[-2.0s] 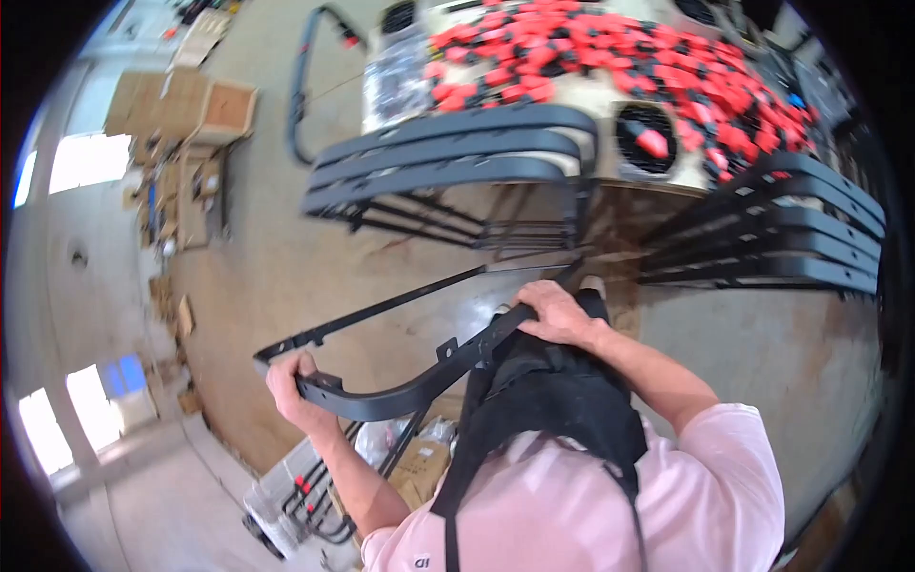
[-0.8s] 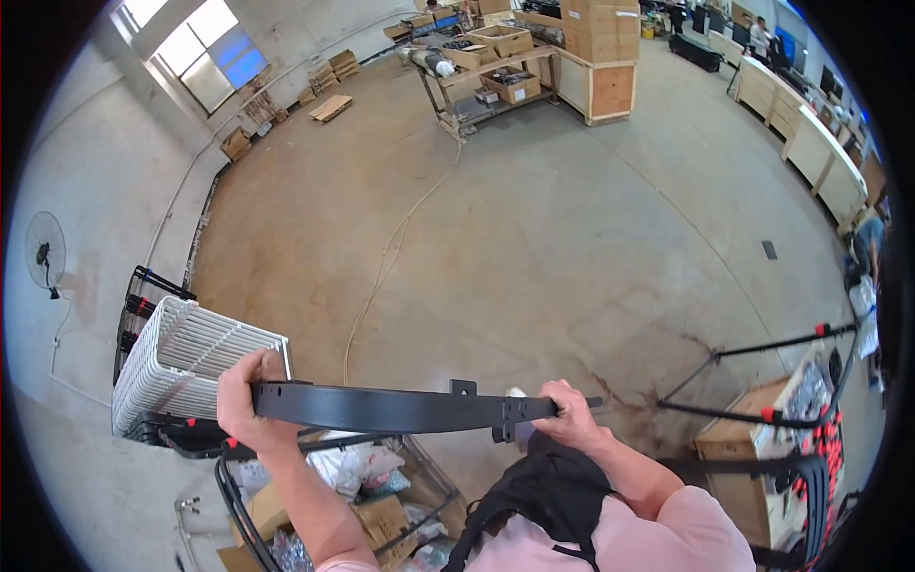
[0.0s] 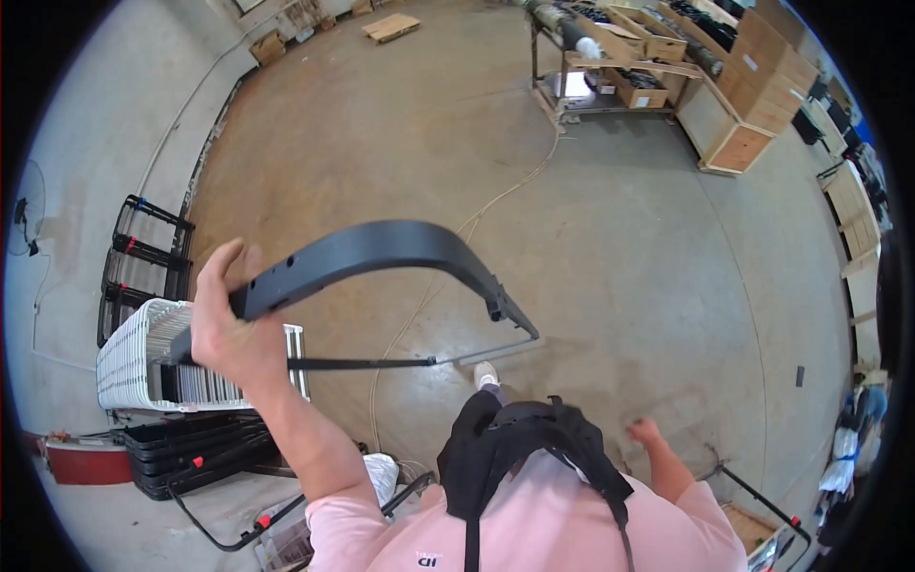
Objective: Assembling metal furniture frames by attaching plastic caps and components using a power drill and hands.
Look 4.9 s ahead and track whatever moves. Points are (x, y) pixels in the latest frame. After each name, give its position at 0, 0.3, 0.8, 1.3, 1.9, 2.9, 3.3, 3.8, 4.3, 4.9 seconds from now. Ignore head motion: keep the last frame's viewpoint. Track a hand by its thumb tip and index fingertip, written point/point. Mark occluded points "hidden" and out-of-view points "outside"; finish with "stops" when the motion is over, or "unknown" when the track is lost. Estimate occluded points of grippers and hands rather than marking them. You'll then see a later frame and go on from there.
black U-shaped metal frame: (400, 246) (373, 145) (384, 53) (408, 0) outside outside outside outside outside outside
black and silver power drill: hidden hidden hidden hidden hidden (553, 29) (556, 39) (567, 20) outside (472, 3)
left hand: (256, 253)/(232, 245) (285, 123)/(276, 117) (325, 17)/(319, 13) outside outside outside outside outside outside outside
right hand: (627, 429)/(631, 434) (616, 426)/(613, 431) (579, 181)/(579, 187) (551, 195)/(548, 198) (528, 72)/(531, 79) (560, 23)/(561, 32) (561, 36)/(559, 42) (572, 16)/(570, 17) outside (465, 0)/(469, 5)

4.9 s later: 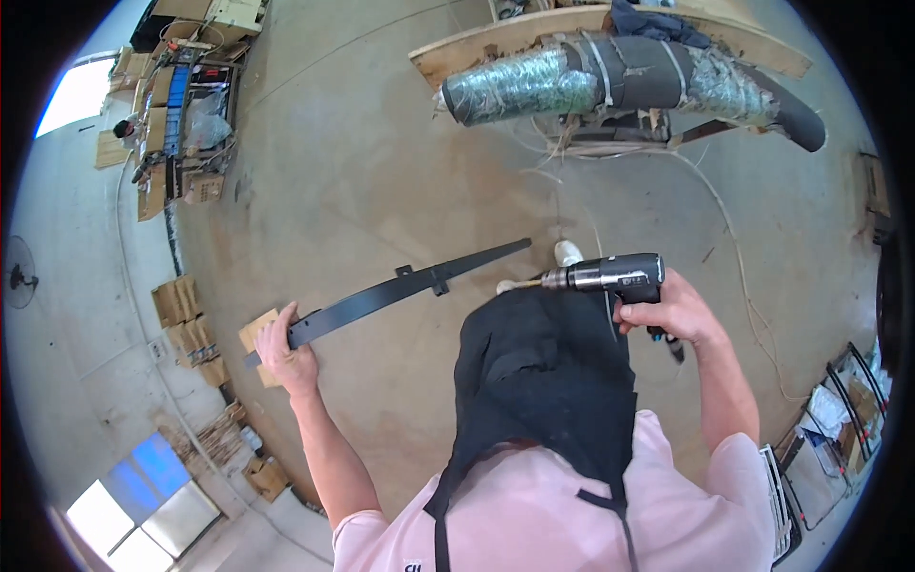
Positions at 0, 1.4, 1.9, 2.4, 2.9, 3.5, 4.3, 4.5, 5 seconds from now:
black U-shaped metal frame: (375, 297) hidden (378, 263) (380, 257) (383, 251) (388, 246) (318, 240) (298, 244) (264, 262)
black and silver power drill: (618, 279) (547, 246) (537, 246) (536, 242) (538, 235) (544, 235) (622, 165) (565, 122) (450, 206)
right hand: (626, 308)/(614, 287) (547, 255)/(541, 265) (534, 257)/(529, 269) (535, 252)/(528, 264) (537, 250)/(539, 260) (543, 246)/(538, 256) (620, 203)/(601, 179) (559, 175)/(553, 141) (447, 250)/(454, 221)

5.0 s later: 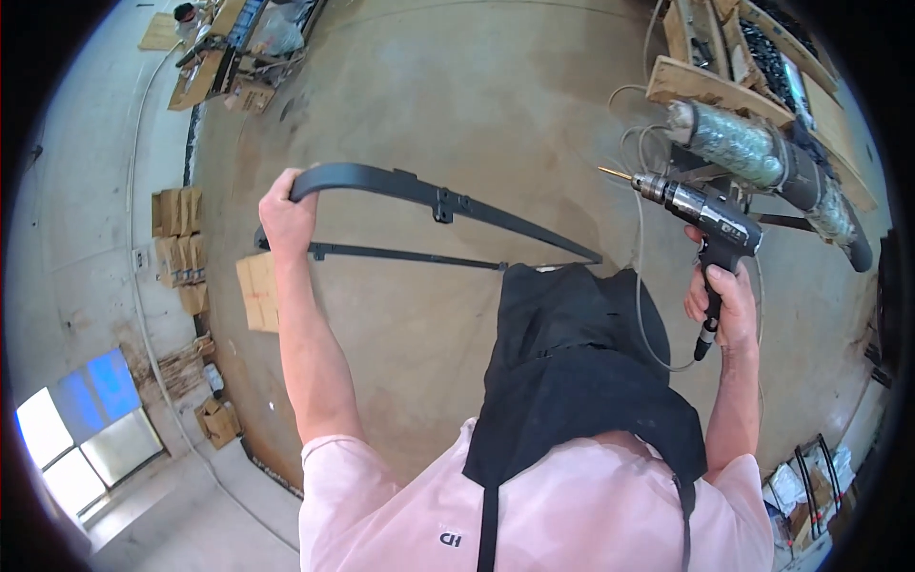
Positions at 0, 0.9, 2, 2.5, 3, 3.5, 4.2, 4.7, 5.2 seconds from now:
black U-shaped metal frame: (386, 182) (382, 151) (406, 119) (437, 155) (429, 141) (427, 154) (415, 177) (389, 162) (471, 74)
black and silver power drill: (711, 225) (703, 214) (680, 227) (693, 243) (685, 243) (669, 235) (641, 243) (618, 200) (574, 95)
left hand: (316, 175)/(306, 178) (354, 140)/(336, 151) (397, 123)/(377, 135) (530, 70)/(498, 71) (514, 60)/(485, 62) (506, 61)/(493, 55) (502, 78)/(471, 82) (476, 85)/(450, 78) (448, 94)/(424, 85)
right hand: (713, 265)/(687, 234) (707, 258)/(685, 226) (683, 282)/(668, 239) (690, 293)/(685, 251) (682, 290)/(675, 253) (673, 279)/(670, 244) (649, 280)/(639, 266) (626, 235)/(620, 232) (578, 131)/(587, 146)

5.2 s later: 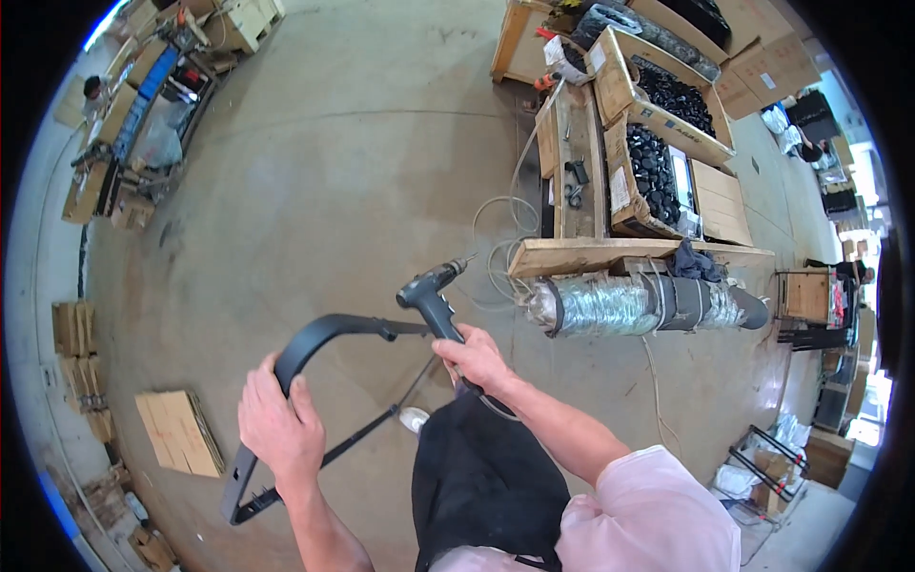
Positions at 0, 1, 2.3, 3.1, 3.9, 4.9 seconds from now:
black U-shaped metal frame: (317, 337) (325, 323) (515, 426) (761, 448) (820, 427) (839, 376)
black and silver power drill: (432, 293) (527, 195) hidden hidden hidden hidden
left hand: (298, 376)/(274, 357) (285, 374)/(264, 363) (399, 530)/(373, 515) (746, 479)/(758, 464) (818, 403)/(821, 405) (840, 361)/(842, 362)
right hand: (436, 340)/(447, 349) (559, 186)/(545, 192) (575, 497)/(573, 489) (657, 520)/(655, 513) (666, 516)/(664, 513) (778, 428)/(774, 428)

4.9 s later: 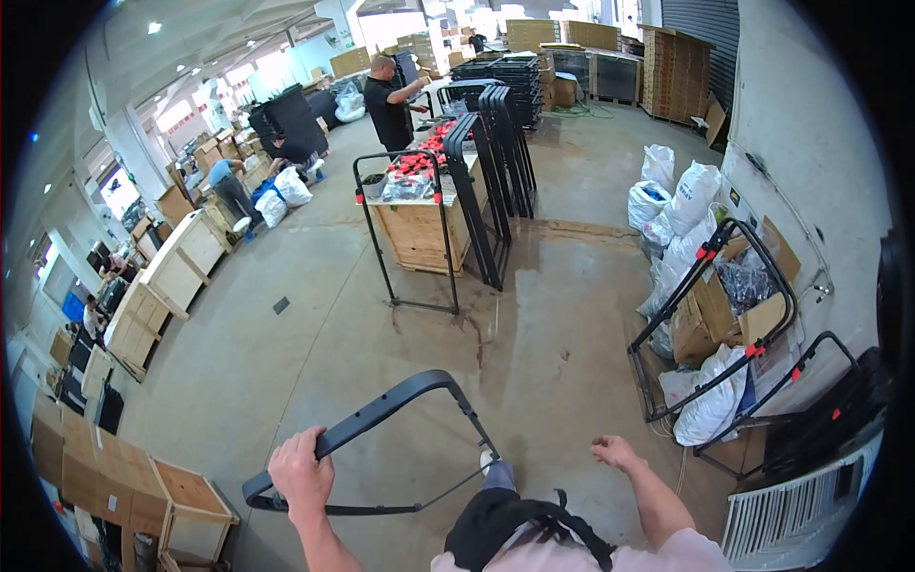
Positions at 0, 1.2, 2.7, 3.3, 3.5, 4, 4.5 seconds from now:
black U-shaped metal frame: (386, 405) (473, 163) (479, 142) stops
red and black plastic cap: hidden hidden (466, 147) (465, 150) (468, 142) (508, 152) (508, 163)
left hand: (317, 451)/(320, 434) (456, 176)/(458, 167) (481, 147)/(472, 142) (489, 141)/(484, 138) (504, 149)/(500, 150) (509, 153)/(508, 159) (504, 160)/(505, 167)
right hand: (592, 452)/(594, 447) (524, 201)/(527, 200) (501, 164)/(494, 168) (470, 152)/(466, 149) (472, 144)/(470, 143) (512, 149)/(508, 154) (492, 139)/(491, 141)

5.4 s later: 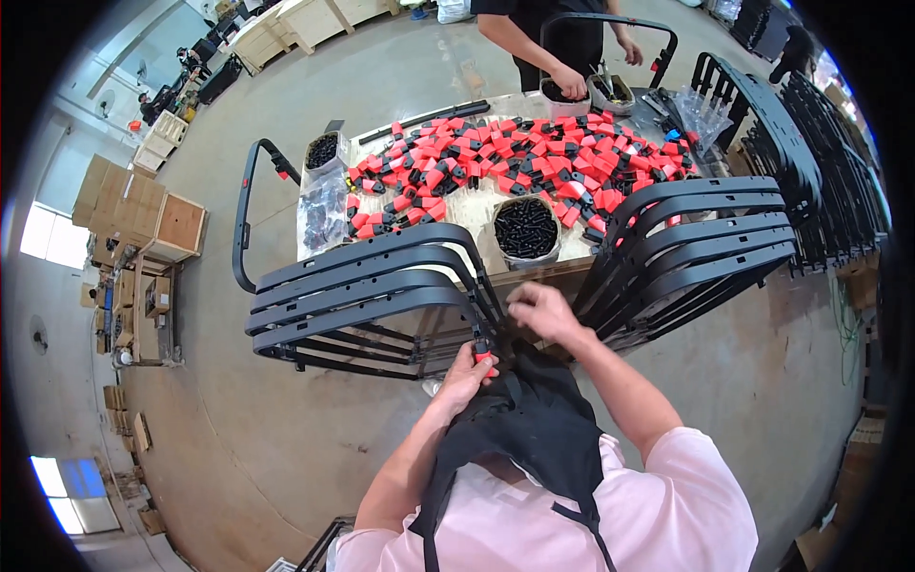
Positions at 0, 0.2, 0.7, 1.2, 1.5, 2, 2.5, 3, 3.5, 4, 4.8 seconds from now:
left hand: (494, 359)/(494, 349) (490, 356)/(488, 344) (487, 350)/(489, 343) (492, 345)/(492, 339) (477, 335)/(487, 340) (480, 334)/(489, 337) (474, 331)/(484, 335) (473, 331)/(484, 336) (476, 330)/(487, 336) (483, 334)/(489, 331) (483, 347)/(486, 338)
right hand: (514, 307)/(512, 302) (511, 330)/(508, 324) (502, 333)/(498, 329) (498, 329)/(496, 322) (492, 329)/(491, 324) (494, 326)/(494, 323) (491, 331)/(490, 322) (491, 335)/(489, 326) (492, 331)/(492, 323) (496, 322)/(496, 316) (494, 334)/(495, 328)

